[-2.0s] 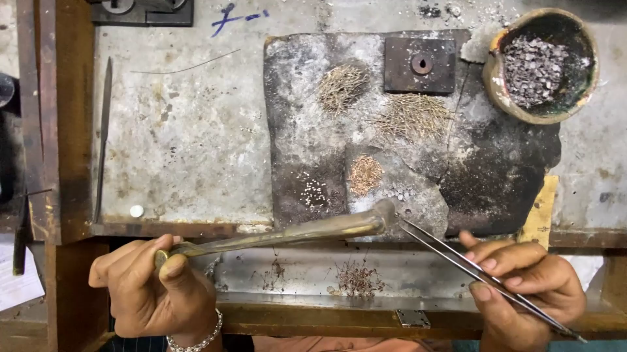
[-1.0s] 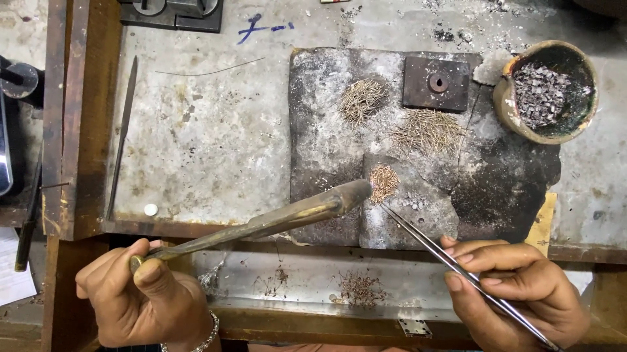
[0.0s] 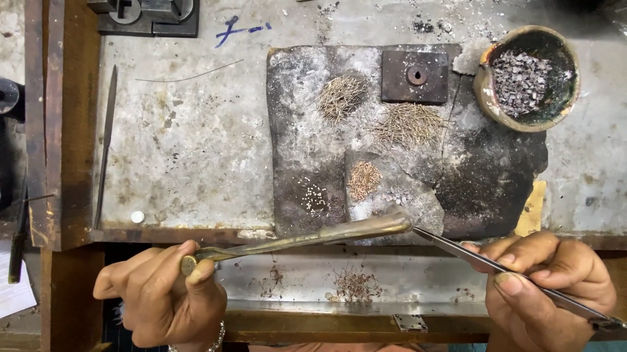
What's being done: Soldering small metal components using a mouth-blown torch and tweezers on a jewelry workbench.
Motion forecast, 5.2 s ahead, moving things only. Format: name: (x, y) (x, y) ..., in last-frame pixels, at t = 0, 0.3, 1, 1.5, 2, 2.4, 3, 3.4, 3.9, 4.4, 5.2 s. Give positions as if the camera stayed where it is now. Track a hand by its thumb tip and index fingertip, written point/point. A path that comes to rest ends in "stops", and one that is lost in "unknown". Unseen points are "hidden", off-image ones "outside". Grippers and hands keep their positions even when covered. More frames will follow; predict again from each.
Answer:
brass soldering torch: (299, 241) (303, 240) (292, 256) (298, 256) (296, 256) (291, 253) (299, 254) (299, 254) (299, 254) (278, 251) (285, 258)
long steel tweezers: (514, 279) (510, 278) (483, 282) (486, 284) (486, 284) (483, 283) (488, 287) (489, 289) (489, 289) (482, 282) (488, 285)
left hand: (195, 255)/(192, 248) (194, 253)/(195, 247) (181, 270)/(178, 253) (192, 265)/(187, 253) (193, 263)/(187, 251) (188, 264)/(181, 251) (198, 263)/(191, 248) (199, 264)/(191, 247) (198, 262)/(191, 247) (171, 265)/(164, 257) (176, 268)/(170, 257)
right hand: (508, 284)/(539, 281) (509, 288)/(539, 289) (479, 292)/(509, 294) (478, 291)/(508, 297) (475, 290)/(503, 294) (476, 291)/(503, 296) (478, 291)/(506, 297) (479, 291)/(506, 298) (478, 291)/(506, 298) (479, 292)/(508, 300) (485, 294)/(518, 296)

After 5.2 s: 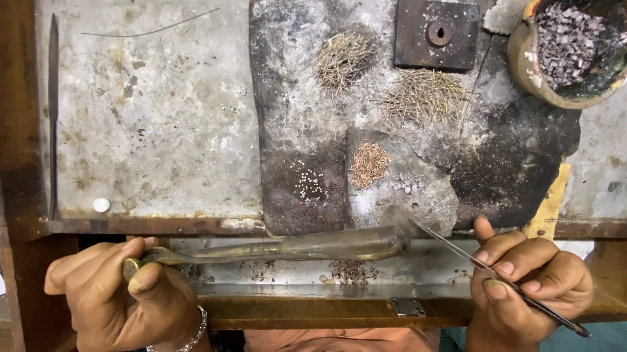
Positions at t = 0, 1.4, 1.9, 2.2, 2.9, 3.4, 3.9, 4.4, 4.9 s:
brass soldering torch: (274, 249) (267, 250) (274, 252) (285, 247) (291, 247) (279, 250) (257, 248) (243, 242) (232, 241)
long steel tweezers: (498, 278) (494, 279) (493, 279) (500, 279) (503, 278) (499, 275) (494, 272) (495, 273) (513, 264)
left hand: (143, 269)/(139, 251) (136, 267)/(132, 251) (142, 266)/(138, 249) (162, 258)/(160, 239) (166, 258)/(163, 241) (145, 270)/(143, 246) (123, 268)/(120, 247) (106, 270)/(110, 246) (95, 278)/(95, 258)
right hand: (494, 286)/(531, 291) (486, 290)/(524, 295) (484, 287)/(521, 293) (486, 282)/(522, 288) (490, 284)/(523, 287) (492, 283)/(525, 288) (494, 284)/(525, 288) (492, 285)/(527, 288) (506, 269)/(541, 272)

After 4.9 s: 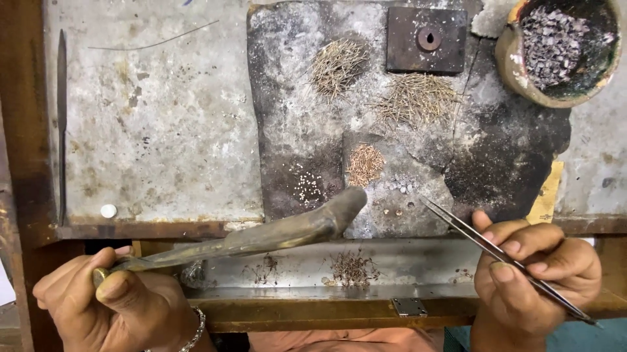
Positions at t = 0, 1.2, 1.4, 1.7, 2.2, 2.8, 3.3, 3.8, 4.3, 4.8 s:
brass soldering torch: (235, 243) (303, 234) (293, 234) (261, 229) (238, 229) (236, 225) (288, 242) (284, 236) (280, 238) (286, 242)
long steel tweezers: (509, 262) (510, 269) (507, 266) (520, 262) (492, 276) (512, 270) (545, 260) (539, 240) (535, 266) (510, 269)
left hand: (106, 280)/(105, 262) (188, 249)/(178, 231) (176, 251)/(170, 238) (132, 262)/(135, 247) (101, 278)/(108, 256) (99, 273)/(109, 256) (167, 261)/(159, 243) (171, 253)/(162, 240) (166, 256)/(156, 240) (172, 258)/(162, 243)
right hand: (503, 268)/(537, 270) (492, 269)/(526, 277) (493, 270)/(525, 273) (510, 263)/(549, 268) (465, 278)/(502, 280) (490, 261)/(533, 281) (538, 274)/(580, 269) (548, 239)/(576, 245) (524, 270)/(560, 279) (500, 272)/(535, 284)

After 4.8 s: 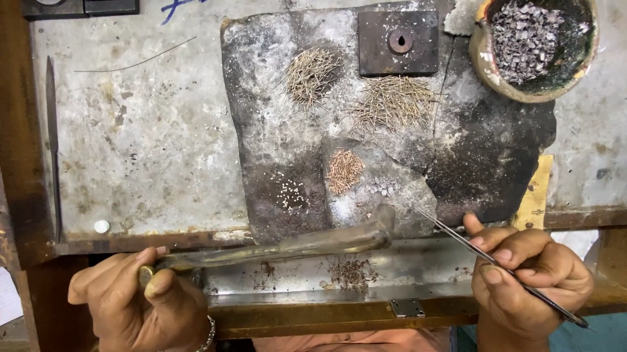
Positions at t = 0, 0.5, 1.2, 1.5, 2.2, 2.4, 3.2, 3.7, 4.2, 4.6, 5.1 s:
brass soldering torch: (272, 251) (282, 256) (278, 256) (285, 258) (285, 257) (285, 256) (269, 255) (254, 252) (287, 259) (288, 259) (260, 255)
long steel tweezers: (500, 268) (494, 273) (490, 276) (494, 273) (491, 272) (492, 273) (489, 272) (488, 272) (495, 276) (495, 278) (489, 275)
left hand: (156, 273)/(150, 259) (160, 277)/(159, 256) (157, 278)/(149, 261) (167, 278)/(164, 256) (164, 278)/(162, 256) (166, 276)/(163, 256) (149, 276)/(139, 262) (134, 282)/(133, 262) (165, 272)/(164, 255) (170, 274)/(166, 255) (138, 280)/(134, 260)
right hand: (490, 272)/(525, 283) (488, 279)/(519, 287) (482, 282)/(510, 289) (485, 275)/(517, 286) (482, 277)/(511, 285) (483, 279)/(512, 285) (483, 280)/(511, 286) (485, 279)/(515, 287) stops

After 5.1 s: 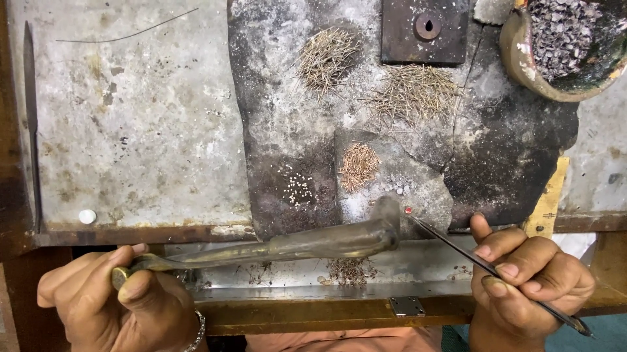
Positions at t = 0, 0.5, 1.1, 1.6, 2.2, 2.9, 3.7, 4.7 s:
brass soldering torch: (263, 250) (251, 248) (230, 244) (221, 231) (225, 229) (225, 227) (223, 230) (251, 234)
long steel tweezers: (501, 277) (503, 284) (491, 283) (563, 169) (553, 162) (552, 196) (575, 222) (585, 134)
left hand: (131, 277)/(125, 253) (120, 278)/(119, 257) (85, 290)/(91, 268) (75, 294)/(75, 273) (79, 286)/(86, 261) (83, 287)/(87, 265) (86, 291)/(81, 270) (116, 280)/(115, 258)
right hand: (493, 284)/(527, 294) (500, 289)/(534, 295) (495, 311)/(530, 306) (551, 174)/(610, 171) (527, 152)/(590, 141) (504, 181)/(590, 182) (561, 216)/outside (538, 144)/(604, 118)

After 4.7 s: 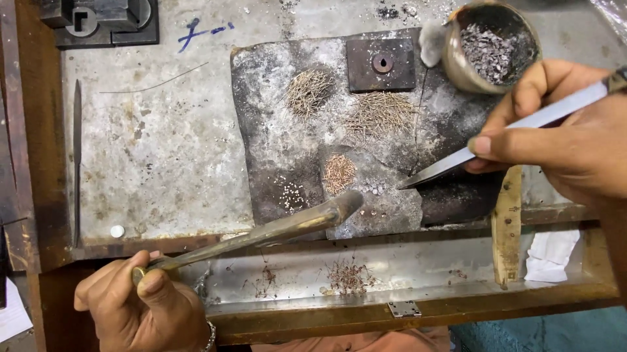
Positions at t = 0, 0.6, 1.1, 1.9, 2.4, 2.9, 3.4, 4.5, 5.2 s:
brass soldering torch: (255, 237) (254, 237) (281, 246) (286, 255) (287, 260) (284, 261) (284, 263) (280, 263) (251, 261)
long steel tweezers: (511, 132) (530, 141) (501, 229) (481, 243) (480, 246) (481, 246) (480, 246) (480, 247) (495, 256)
left hand: (148, 273)/(144, 260) (148, 271)/(143, 260) (179, 265)/(173, 254) (183, 272)/(174, 257) (179, 273)/(176, 256) (172, 274)/(169, 260) (175, 273)/(172, 258) (166, 273)/(162, 256) (129, 280)/(139, 265)
right hand: (479, 143)/(522, 118) (477, 156)/(528, 135) (502, 233)/(530, 226) (486, 248)/(509, 250) (486, 248)/(507, 250) (486, 251)/(509, 250) (486, 250)/(508, 251) (486, 249)/(509, 251) (499, 253)/(512, 254)

